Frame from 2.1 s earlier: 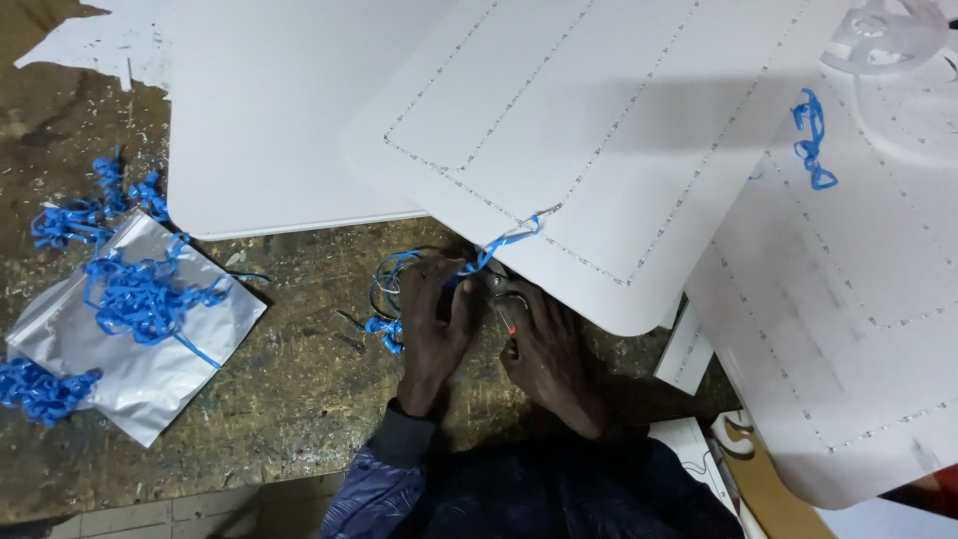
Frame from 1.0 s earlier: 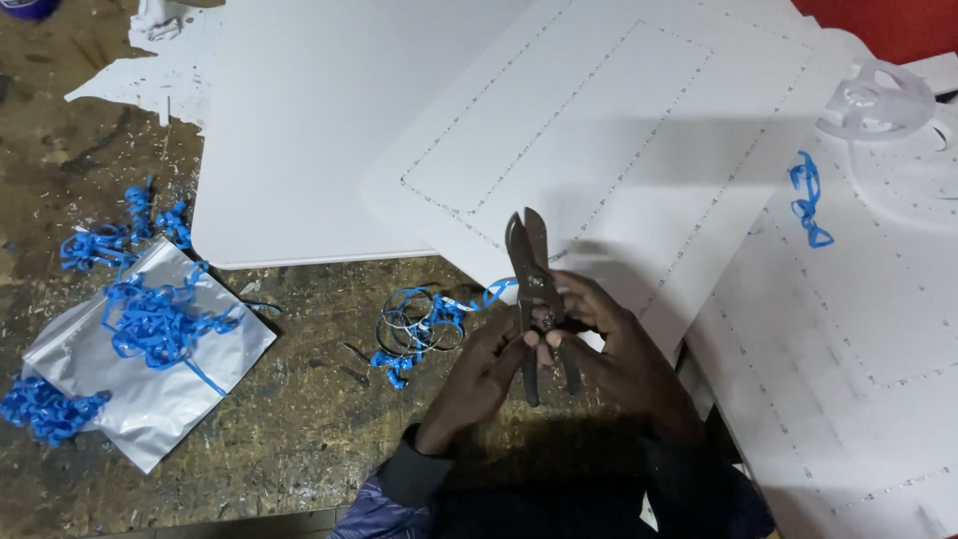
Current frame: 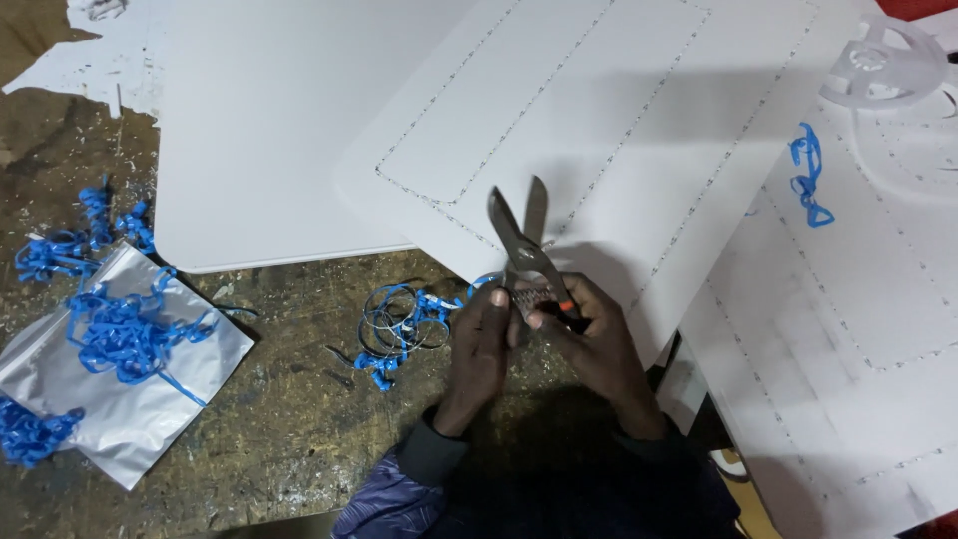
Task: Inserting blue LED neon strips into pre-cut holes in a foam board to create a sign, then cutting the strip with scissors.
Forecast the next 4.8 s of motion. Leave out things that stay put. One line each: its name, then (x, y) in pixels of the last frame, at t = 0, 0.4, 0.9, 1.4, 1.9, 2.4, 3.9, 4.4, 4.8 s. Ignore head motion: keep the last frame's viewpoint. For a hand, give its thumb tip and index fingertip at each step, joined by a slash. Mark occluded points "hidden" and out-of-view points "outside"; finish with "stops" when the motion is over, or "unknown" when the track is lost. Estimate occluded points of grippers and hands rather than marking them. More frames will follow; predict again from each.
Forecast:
metal snips with black and orange handles: (527, 260) (532, 251) (574, 214) (639, 206) (643, 221) (634, 227) (602, 212) (615, 266) (618, 275)
twisted blue backing tape strand: (473, 287) (473, 287) (526, 265) (521, 268) (429, 303) hidden (434, 304) stops
left hand: (492, 292)/(526, 285) (521, 298)/(542, 246) (545, 267)/(537, 234) (559, 266)/(540, 258) (537, 259)/(541, 258) (514, 287)/(527, 277) (543, 226)/(549, 226) (536, 232)/(545, 230) (536, 228)/(542, 229)
right hand: (531, 317)/(538, 286) (505, 387)/(564, 249) (609, 310)/(612, 221) (607, 296)/(619, 233) (594, 299)/(597, 247) (588, 300)/(591, 253) (616, 269)/(605, 253) (644, 307)/(638, 316) (647, 316)/(651, 335)

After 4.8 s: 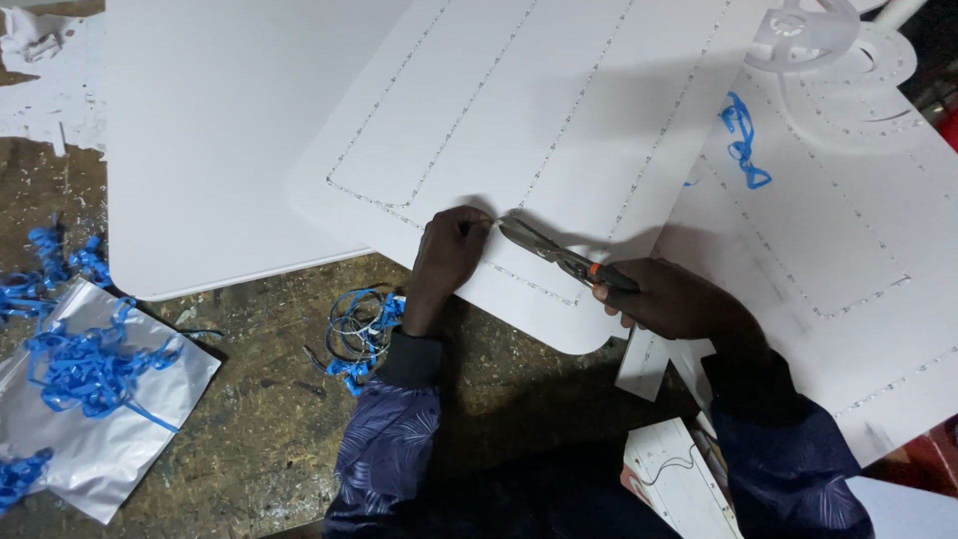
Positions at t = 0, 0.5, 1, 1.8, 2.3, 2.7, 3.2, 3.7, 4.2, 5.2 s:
metal snips with black and orange handles: (564, 258) (555, 256) (551, 257) (546, 253) (546, 254) (549, 250) (569, 200) (566, 200) (519, 247) (395, 319)
short white LED strip offcut: (493, 225) (494, 226) (490, 228) (486, 225) (484, 226) (479, 220) (452, 230) (424, 240) (395, 250) (326, 295)
left hand: (483, 221)/(492, 221) (489, 224)/(496, 227) (488, 229)/(495, 230) (489, 231)/(494, 228) (487, 231)/(493, 227) (476, 226)/(486, 226) (516, 189)/(500, 178) (514, 223)/(485, 197) (423, 251)/(404, 234) (339, 291)/(338, 280)
right hand: (594, 294)/(603, 312) (590, 296)/(595, 308) (590, 295)/(598, 307) (590, 294)/(599, 313) (587, 296)/(599, 311) (587, 295)/(592, 302) (590, 253)/(585, 264) (589, 253)/(583, 266) (547, 297)/(545, 301) (434, 353)/(433, 306)

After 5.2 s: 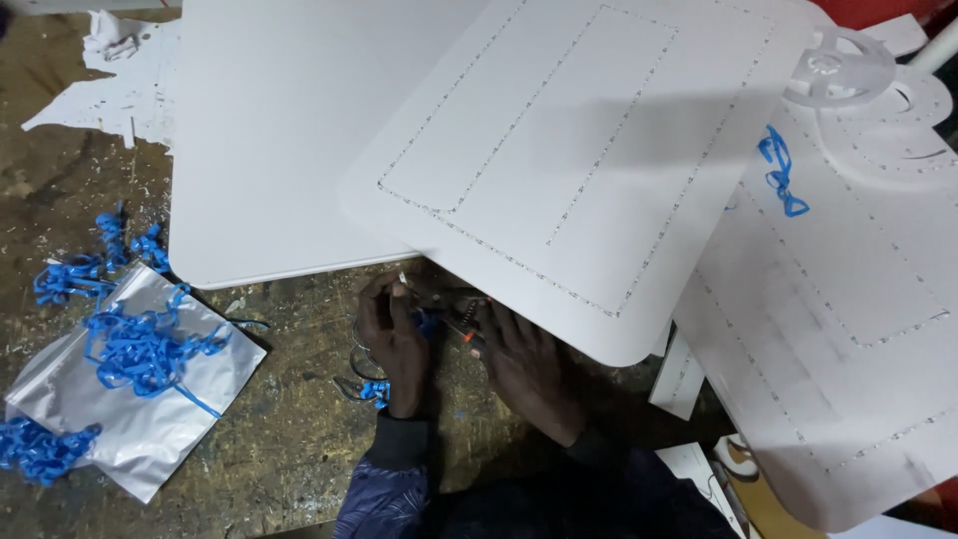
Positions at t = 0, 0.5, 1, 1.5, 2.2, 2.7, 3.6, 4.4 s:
metal snips with black and orange handles: (454, 311) (480, 312) stops
white foam board with LED strip spiral: (564, 138) (564, 138) (564, 138) (564, 138) (585, 120) (577, 121) (551, 122) (571, 116)
short white LED strip offcut: (403, 280) (443, 286) (482, 305) (494, 311) (498, 325) stops
looped tangle of blue backing tape: (780, 171) (780, 171) (780, 171) (780, 171) (780, 171) (780, 171) (780, 171) (798, 160)
left hand: (394, 284)/(393, 274) (427, 280)/(432, 259) (470, 296)/(480, 272) (477, 279)/(485, 269) (482, 280)/(484, 285) (519, 304)/(517, 325) (515, 292)/(552, 265) (603, 271)/(658, 253)
right hand: (475, 352)/(478, 307) (478, 377)/(473, 341) (484, 319)/(487, 289) (505, 311)/(503, 306) (551, 311)/(539, 296) (558, 304)/(551, 284) (670, 251)/(675, 227) (760, 228)/(807, 201)

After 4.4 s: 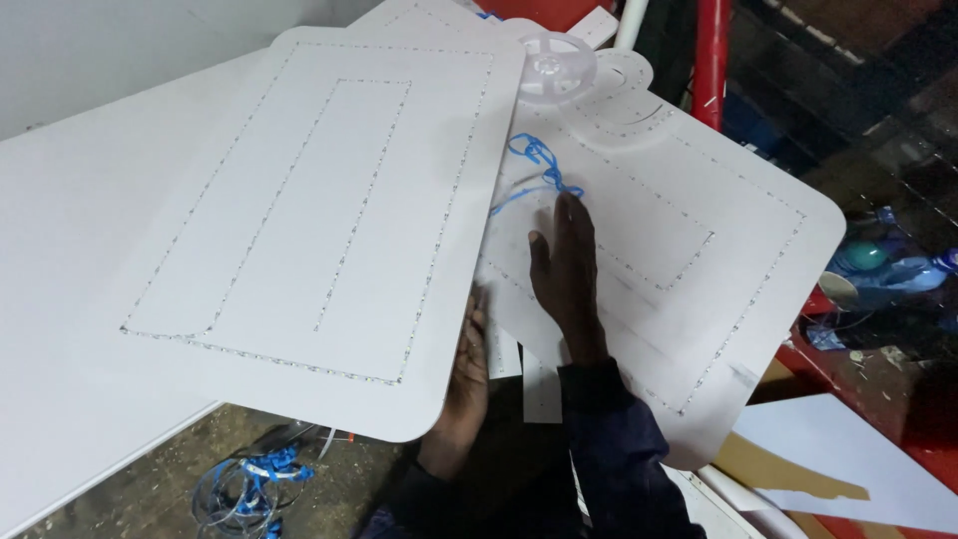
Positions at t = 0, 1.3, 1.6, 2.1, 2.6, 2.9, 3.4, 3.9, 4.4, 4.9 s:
white foam board with LED strip spiral: (326, 199) (290, 203) (358, 184) (449, 175) (535, 164) (551, 169) (569, 184) (547, 183) stops
looped tangle of blue backing tape: (542, 163) (393, 412) stops
left hand: (414, 333)/(460, 292) (396, 424)/(388, 368) (305, 425)/(300, 373) (377, 371)/(397, 345) (494, 364)/(496, 342) (504, 346)/(502, 328) (533, 334)/(539, 360) (489, 312)/(464, 294) (504, 313)/(456, 284) (504, 315)/(457, 283)
right hand: (536, 232)/(563, 194) (384, 363)/(386, 321) (526, 300)/(566, 256) (474, 296)/(478, 258) (620, 300)/(614, 293) (608, 327)/(633, 306) (572, 327)/(579, 282) (495, 343)/(491, 298) (516, 347)/(498, 307) (518, 346)/(500, 307)

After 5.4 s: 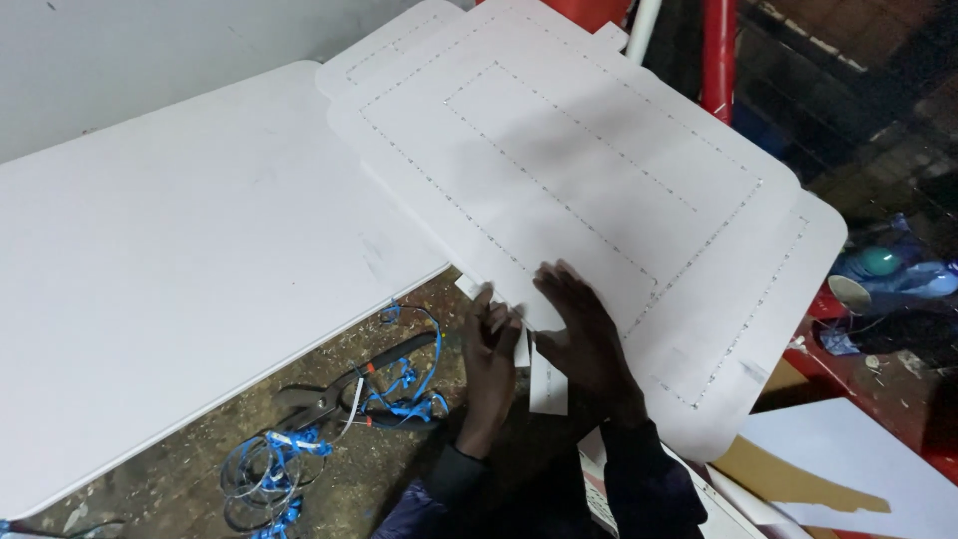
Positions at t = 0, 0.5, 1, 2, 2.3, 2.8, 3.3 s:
white foam board with LED strip spiral: (566, 172) (565, 180) (576, 178) (580, 175) (591, 189) (633, 211) (638, 222)
left hand: (521, 319)/(489, 289) (531, 319)/(529, 303) (496, 313)/(494, 289) (508, 292)/(491, 273) (526, 302)/(514, 288) (569, 329)/(561, 302) (571, 341)/(568, 324)
right hand: (536, 334)/(535, 280) (531, 334)/(535, 291) (549, 353)/(542, 298) (578, 347)/(538, 301) (605, 368)/(570, 328) (577, 356)/(570, 303) (571, 362)/(569, 309)

